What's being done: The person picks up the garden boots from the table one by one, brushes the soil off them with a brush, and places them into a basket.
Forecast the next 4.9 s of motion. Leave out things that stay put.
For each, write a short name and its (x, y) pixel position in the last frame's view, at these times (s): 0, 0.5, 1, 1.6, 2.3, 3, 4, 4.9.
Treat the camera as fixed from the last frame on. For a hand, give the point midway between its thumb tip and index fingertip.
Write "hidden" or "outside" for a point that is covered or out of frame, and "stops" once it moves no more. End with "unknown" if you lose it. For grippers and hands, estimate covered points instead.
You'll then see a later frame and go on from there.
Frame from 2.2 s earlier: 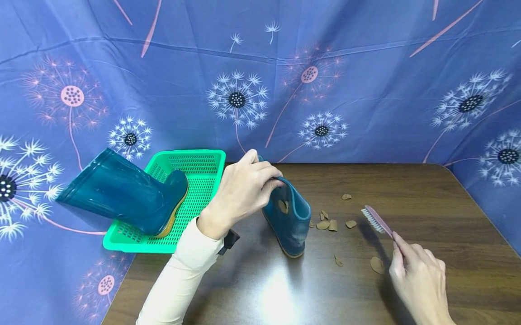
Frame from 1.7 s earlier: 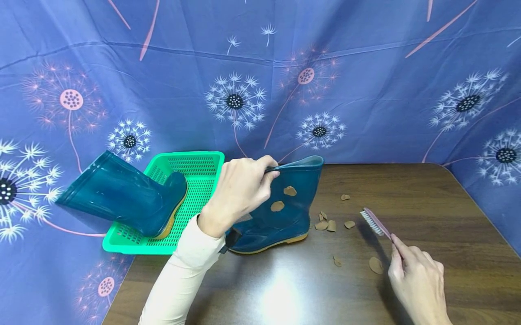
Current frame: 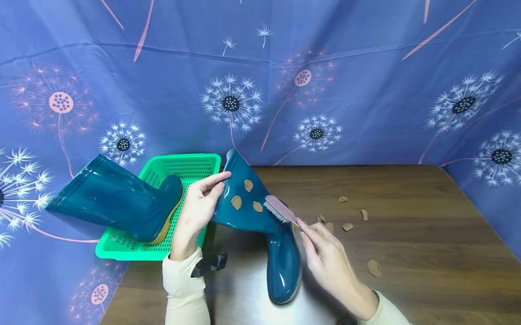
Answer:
pink scrubbing brush: (287, 214) (274, 217) (281, 211) (277, 213) (282, 214) (300, 212) (286, 212) (263, 198)
brown soil flake: (258, 207) (258, 207) (259, 208) (259, 207) (263, 207) (275, 205) (302, 206) (302, 206)
right hand: (305, 229) (293, 232) (295, 230) (295, 228) (294, 232) (307, 230) (300, 228) (282, 213)

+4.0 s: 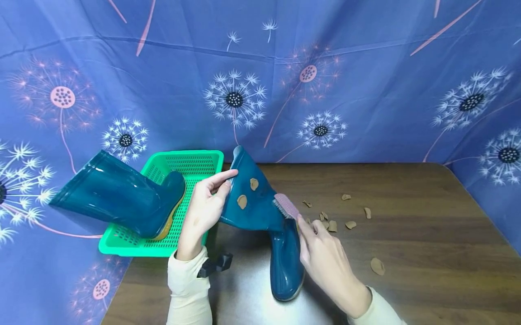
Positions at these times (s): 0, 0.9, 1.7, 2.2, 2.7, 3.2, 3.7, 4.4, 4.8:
pink scrubbing brush: (291, 210) (268, 196) (266, 195) (282, 194) (271, 192) (272, 192) (283, 194) (285, 191) (272, 194)
right hand: (304, 226) (286, 211) (285, 211) (292, 211) stops

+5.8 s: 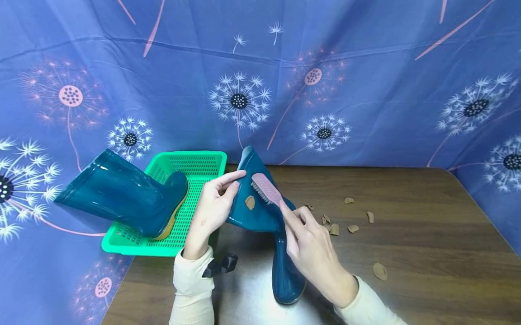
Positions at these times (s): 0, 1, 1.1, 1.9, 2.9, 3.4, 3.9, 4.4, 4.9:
pink scrubbing brush: (272, 194) (277, 193) (275, 196) (286, 196) (269, 216) (280, 208) (284, 210) (271, 213) (282, 210)
brown soil flake: (259, 187) (260, 188) hidden hidden (308, 176) stops
right hand: (290, 212) (293, 212) (291, 214) (301, 219) (291, 233) (294, 229) (293, 229) (293, 231) (293, 233)

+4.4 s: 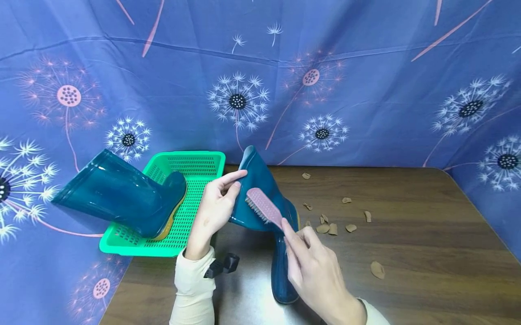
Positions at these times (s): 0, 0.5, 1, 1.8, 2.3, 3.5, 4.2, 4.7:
teal rubber boot: (273, 223) (273, 222) (272, 224) (272, 223) (273, 224) (260, 226) (260, 225) (272, 218)
pink scrubbing brush: (270, 212) (280, 210) (273, 214) (286, 211) (280, 217) (372, 214) (386, 221) (386, 223)
brown soil flake: (251, 202) (251, 203) (253, 205) (281, 190) (297, 181) stops
left hand: (246, 177) (244, 178) (246, 177) (245, 177) (246, 178) (257, 160) (257, 168) (263, 174)
right hand: (292, 231) (291, 233) (292, 234) (295, 234) (299, 235) (393, 232) (408, 242) (408, 243)

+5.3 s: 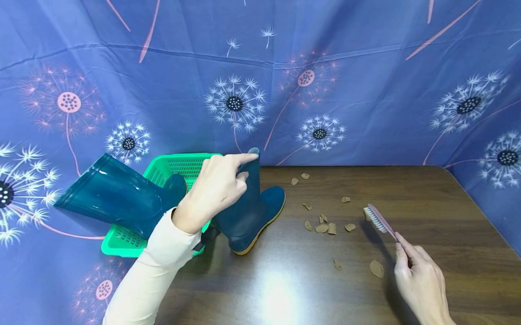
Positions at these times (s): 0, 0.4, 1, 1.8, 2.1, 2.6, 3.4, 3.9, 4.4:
teal rubber boot: (247, 211) (257, 217) (255, 217) (222, 195) (197, 182) (167, 178) (160, 197) (161, 204) (162, 204)
pink scrubbing brush: (384, 224) (382, 224) (380, 224) (370, 227) (365, 230) (359, 235) (357, 241) (355, 244) (356, 248)
left hand: (258, 166) (255, 182) (253, 179) (215, 148) (184, 129) (143, 126) (139, 153) (145, 166) (148, 167)
right hand: (407, 242) (405, 242) (403, 242) (393, 245) (387, 247) (383, 251) (379, 256) (377, 259) (373, 265)

